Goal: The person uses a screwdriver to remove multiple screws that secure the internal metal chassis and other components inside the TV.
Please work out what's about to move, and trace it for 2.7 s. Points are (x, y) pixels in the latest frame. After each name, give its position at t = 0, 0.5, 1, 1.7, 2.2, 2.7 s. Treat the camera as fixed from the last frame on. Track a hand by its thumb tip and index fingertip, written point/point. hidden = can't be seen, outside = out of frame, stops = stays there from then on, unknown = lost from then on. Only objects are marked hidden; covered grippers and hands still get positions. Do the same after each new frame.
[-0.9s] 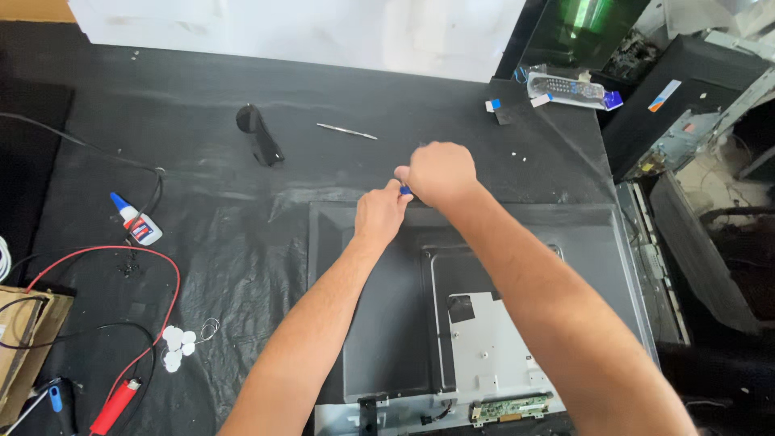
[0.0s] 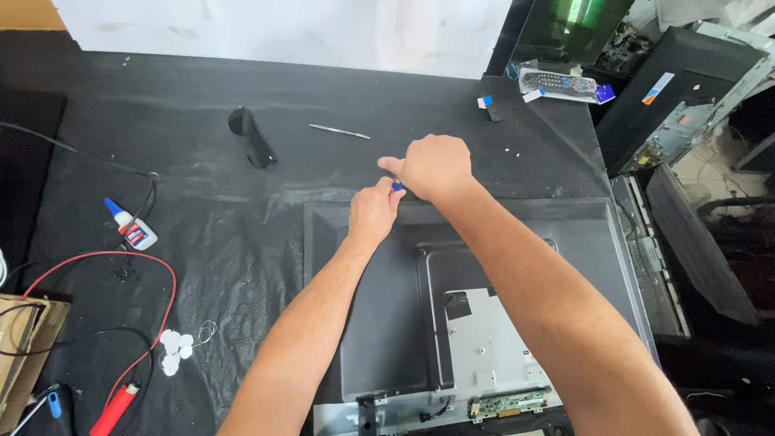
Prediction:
blue and yellow screwdriver: (398, 184) (405, 173) (400, 180) (405, 181) (401, 179) (341, 187)
left hand: (402, 194)/(389, 198) (401, 194)/(395, 198) (399, 196)/(397, 189) (402, 193)/(394, 199) (400, 195)/(390, 200) (379, 194)/(374, 204)
right hand: (390, 165)/(425, 180) (387, 183)/(403, 161) (412, 177)/(405, 172) (400, 172)/(402, 169) (390, 167)/(396, 163) (402, 170)/(387, 196)

